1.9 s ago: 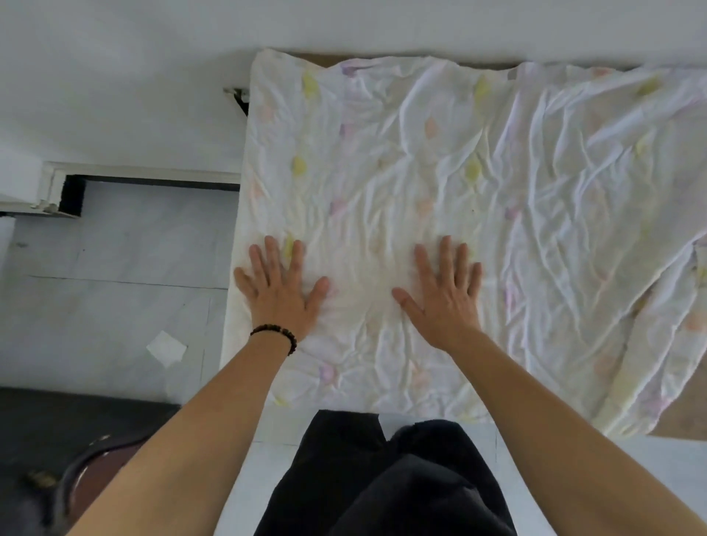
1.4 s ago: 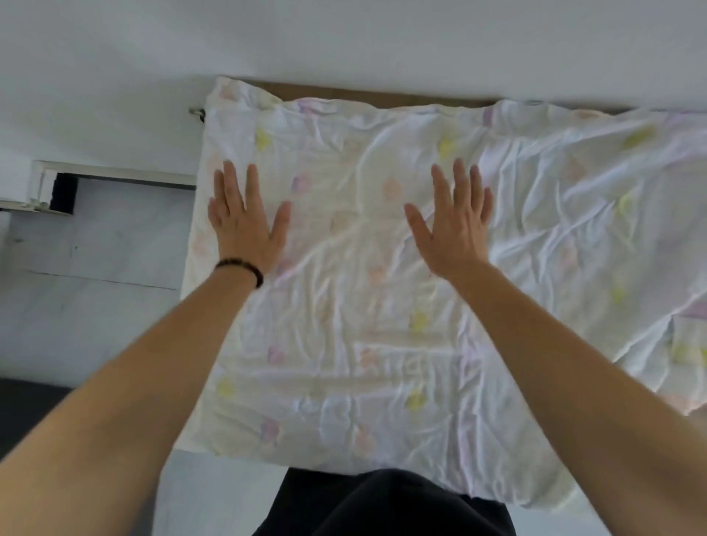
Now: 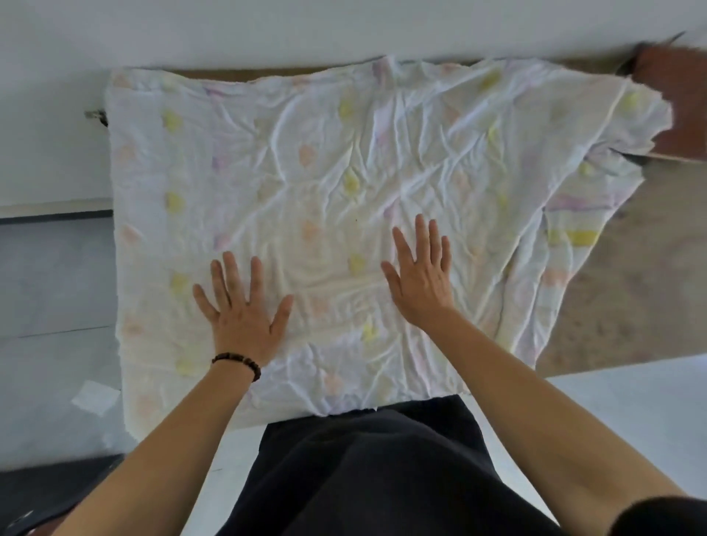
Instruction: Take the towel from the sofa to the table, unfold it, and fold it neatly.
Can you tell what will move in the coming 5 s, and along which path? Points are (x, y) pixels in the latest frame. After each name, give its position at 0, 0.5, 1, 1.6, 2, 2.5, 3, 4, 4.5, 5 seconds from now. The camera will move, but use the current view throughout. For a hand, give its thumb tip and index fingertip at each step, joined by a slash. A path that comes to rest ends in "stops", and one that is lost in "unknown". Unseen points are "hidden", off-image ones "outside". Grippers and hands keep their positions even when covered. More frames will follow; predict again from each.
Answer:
white towel with pastel dots and stripes: (353, 238) (413, 251) (466, 265) (531, 358) (549, 352) (586, 250) (652, 260) outside outside outside
left hand: (286, 297)/(250, 260) (527, 358)/(494, 311) (531, 383)/(525, 356) (581, 472)/(568, 454) (572, 477)/(557, 453) outside/(675, 328) outside/(695, 339) outside outside outside
right hand: (387, 264)/(400, 233) (570, 281)/(570, 269) (613, 322)/(637, 290) outside/(690, 403) outside/(701, 379) (687, 223)/(680, 208) outside outside outside outside

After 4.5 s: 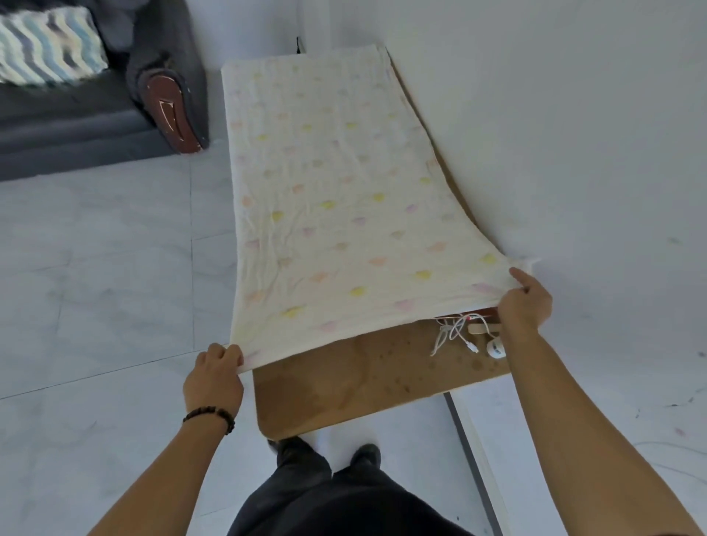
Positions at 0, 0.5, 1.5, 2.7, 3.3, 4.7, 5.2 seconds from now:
white towel with pastel dots and stripes: (342, 193) (341, 193) (292, 148) (312, 159) (318, 142) (333, 166) (334, 167)
left hand: (224, 384)/(235, 372) (217, 379)/(231, 372) (152, 198)/(152, 203) (222, 131)/(220, 135) (255, 100)/(264, 96) (403, 92)/(402, 96) (401, 96)/(401, 97)
right hand: (525, 304)/(516, 272) (473, 295)/(496, 291) (412, 181)/(437, 165) (375, 105)/(394, 107) (349, 110)/(368, 106) (415, 158)/(434, 156) (448, 170)/(453, 182)

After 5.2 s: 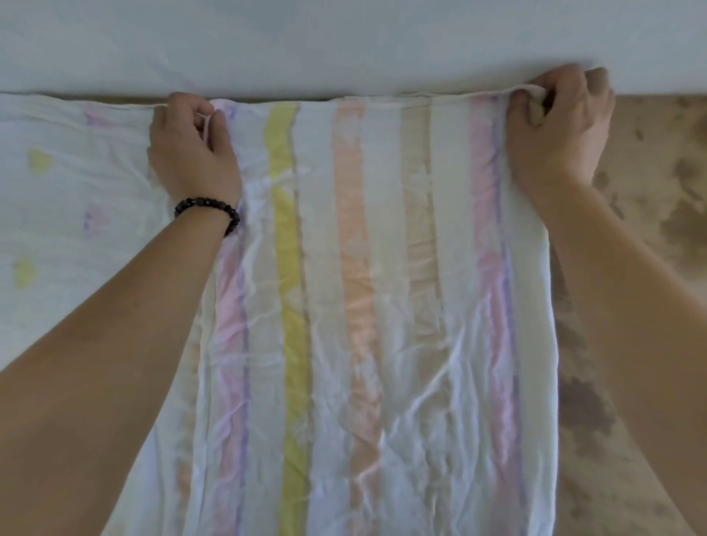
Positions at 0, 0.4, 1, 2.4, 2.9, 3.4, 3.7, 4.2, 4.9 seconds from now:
white towel with pastel dots and stripes: (293, 320) (284, 323) (260, 341) (268, 462) (270, 470) (242, 425) (242, 425) (213, 355) (130, 467)
left hand: (212, 114)/(209, 115) (211, 108)/(201, 114) (198, 309)/(183, 307) outside outside outside outside outside/(25, 492) outside
right hand: (533, 94)/(548, 98) (345, 279)/(359, 221) (346, 281)/(374, 222) outside outside outside outside outside outside

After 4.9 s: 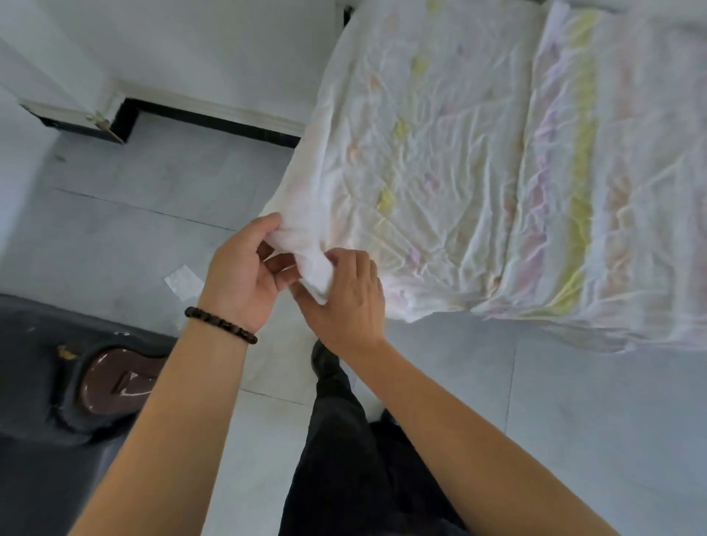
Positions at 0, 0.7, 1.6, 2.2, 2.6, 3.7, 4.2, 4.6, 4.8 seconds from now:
white towel with pastel dots and stripes: (508, 166) (543, 167) (525, 159) (535, 133) (523, 114) (543, 157) (545, 178) (538, 197) (534, 211)
left hand: (282, 219)/(292, 222) (376, 131)/(385, 147) (368, 124)/(383, 120) (382, 73)/(390, 77) (353, 36)/(358, 51) outside outside outside outside
right hand: (294, 282)/(328, 257) (392, 248)/(438, 241) (381, 166)/(422, 166) (449, 115)/(445, 107) (420, 198)/(425, 190) (585, 313)/(569, 335) outside/(683, 311) outside outside

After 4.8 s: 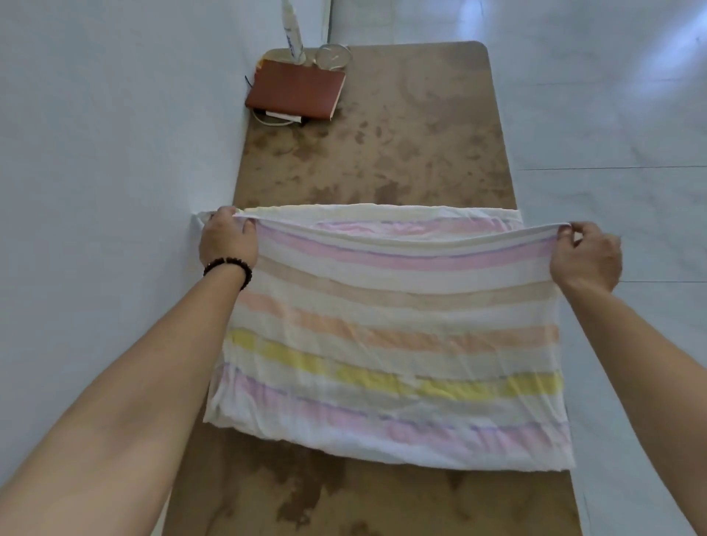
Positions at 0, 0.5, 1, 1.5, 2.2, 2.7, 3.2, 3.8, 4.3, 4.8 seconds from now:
white towel with pastel dots and stripes: (392, 337) (382, 311) (379, 292) (349, 297) (330, 300) (357, 298) (371, 303) (450, 299) (441, 306) (486, 308)
left hand: (249, 217)/(234, 209) (273, 216)/(243, 193) (230, 340)/(219, 338) (219, 401)/(213, 402) (212, 400)/(192, 405) (265, 333)/(242, 307) (430, 336)/(399, 307) (518, 342)/(487, 316) (516, 342)/(480, 319) (515, 364)/(500, 365)
right hand: (572, 224)/(572, 227) (474, 222)/(504, 199) (346, 303)/(352, 272) (274, 335)/(271, 326) (229, 316)/(220, 315) (315, 271)/(345, 239) (497, 298)/(526, 273) (533, 305)/(518, 299) (515, 211)/(498, 216) (521, 238)/(527, 249)

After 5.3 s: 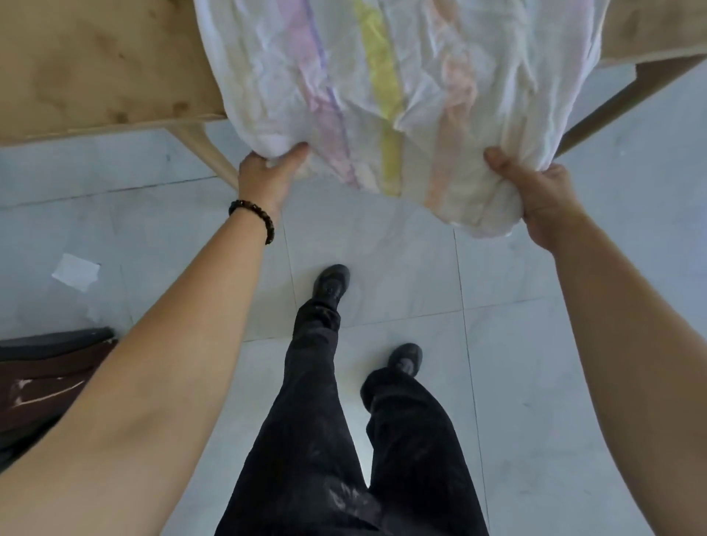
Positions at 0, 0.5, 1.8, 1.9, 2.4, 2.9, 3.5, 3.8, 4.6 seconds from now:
white towel with pastel dots and stripes: (398, 72) (418, 131) outside outside outside outside outside outside outside
left hand: (311, 143)/(296, 139) (346, 263)/(337, 245) outside outside outside outside outside outside (337, 12)/outside
right hand: (486, 153)/(494, 151) (531, 219)/(513, 218) outside outside outside outside outside outside outside

